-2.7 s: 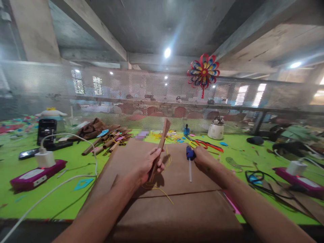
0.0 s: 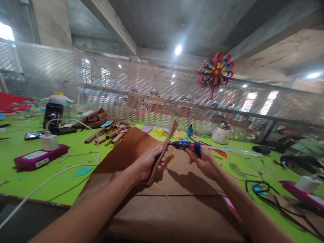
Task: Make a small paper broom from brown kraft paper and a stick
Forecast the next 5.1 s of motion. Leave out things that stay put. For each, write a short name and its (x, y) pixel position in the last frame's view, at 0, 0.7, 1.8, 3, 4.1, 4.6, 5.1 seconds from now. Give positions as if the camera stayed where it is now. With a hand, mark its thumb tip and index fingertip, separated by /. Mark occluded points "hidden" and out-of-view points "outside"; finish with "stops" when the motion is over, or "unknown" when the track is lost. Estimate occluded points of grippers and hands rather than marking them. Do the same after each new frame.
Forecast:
blue hot glue gun: (189, 146) (189, 147) (190, 146) (190, 146) (189, 149) (187, 152) (187, 153)
right hand: (187, 151)/(190, 162) (187, 153)/(191, 162) (188, 152)/(192, 161) (188, 152)/(191, 160) (187, 155)/(190, 164) (184, 159)/(188, 167) (185, 160)/(190, 168)

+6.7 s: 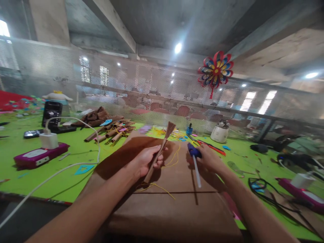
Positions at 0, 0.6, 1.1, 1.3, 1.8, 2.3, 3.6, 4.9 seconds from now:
brown paper broom with yellow string: (160, 152) (172, 154) (175, 153) (175, 153) (174, 152) (175, 152) (177, 151) (174, 150)
blue hot glue gun: (194, 152) (201, 158) (210, 165) stops
left hand: (162, 148)/(167, 151) (171, 152)/(175, 159) (175, 150)/(179, 160) (179, 152)/(177, 161) (177, 152)/(175, 163) (176, 152)/(175, 161) (179, 156)/(179, 160) (175, 152)/(174, 158)
right hand: (196, 158)/(195, 154) (175, 148)/(172, 155) (180, 143)/(178, 153) (179, 145)/(177, 154) (179, 145)/(177, 152) (182, 143)/(176, 153) (176, 147)/(174, 151) (181, 141)/(176, 148)

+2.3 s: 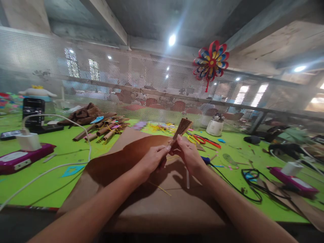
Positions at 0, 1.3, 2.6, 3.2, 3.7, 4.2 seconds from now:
brown paper broom with yellow string: (170, 148) (172, 147) (169, 146) (153, 145) (149, 147) (148, 149)
left hand: (171, 148)/(170, 157) (174, 152)/(174, 156) (170, 148)/(169, 154) (156, 142)/(160, 144) (152, 142)/(155, 143) (155, 143)/(153, 143)
right hand: (177, 139)/(171, 149) (171, 143)/(169, 147) (177, 137)/(172, 144) (180, 140)/(182, 152) (180, 145)/(187, 163) (173, 149)/(167, 164)

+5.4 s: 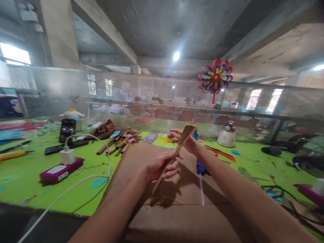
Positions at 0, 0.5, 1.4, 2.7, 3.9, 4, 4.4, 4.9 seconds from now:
brown paper broom with yellow string: (172, 160) (165, 163) (161, 159) (162, 158) (164, 173) (164, 173) (164, 169) (164, 166)
blue hot glue gun: (201, 167) (201, 167) (201, 167) (201, 167) (201, 164) (202, 164) (207, 164) (207, 164)
left hand: (175, 153)/(182, 159) (174, 154)/(177, 158) (165, 152)/(165, 154) (166, 149)/(165, 150) (166, 164)/(167, 163) (166, 165)/(166, 163) (168, 160)/(167, 156) (166, 152)/(166, 156)
right hand: (172, 134)/(169, 131) (201, 122)/(199, 122) (204, 144)/(200, 143) (160, 186)/(158, 187) (205, 169)/(203, 166) unknown

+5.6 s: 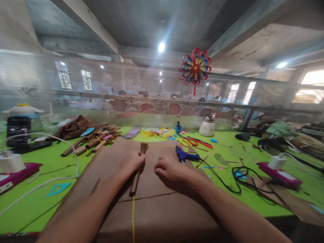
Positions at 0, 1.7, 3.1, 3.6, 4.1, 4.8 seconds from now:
kraft paper sheet: (151, 167) (151, 167) (151, 167) (151, 167) (151, 167) (140, 169)
left hand: (144, 156)/(142, 160) (136, 140)/(136, 147) (143, 144)/(143, 148) unknown
right hand: (157, 171)/(156, 172) (161, 153)/(164, 159) outside (210, 215)/(208, 220) (178, 198)/(177, 195) (187, 193)/(186, 194)

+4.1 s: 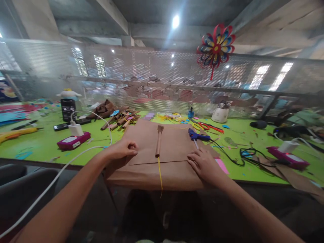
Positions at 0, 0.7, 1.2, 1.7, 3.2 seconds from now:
kraft paper sheet: (162, 175) (162, 175) (162, 175) (162, 175) (163, 163)
left hand: (137, 153)/(136, 151) (121, 137)/(120, 138) (125, 132)/(120, 131) unknown
right hand: (189, 160)/(188, 160) (196, 158)/(195, 160) (199, 157)/(200, 158) (196, 177)/(193, 168) (214, 159)/(206, 157)

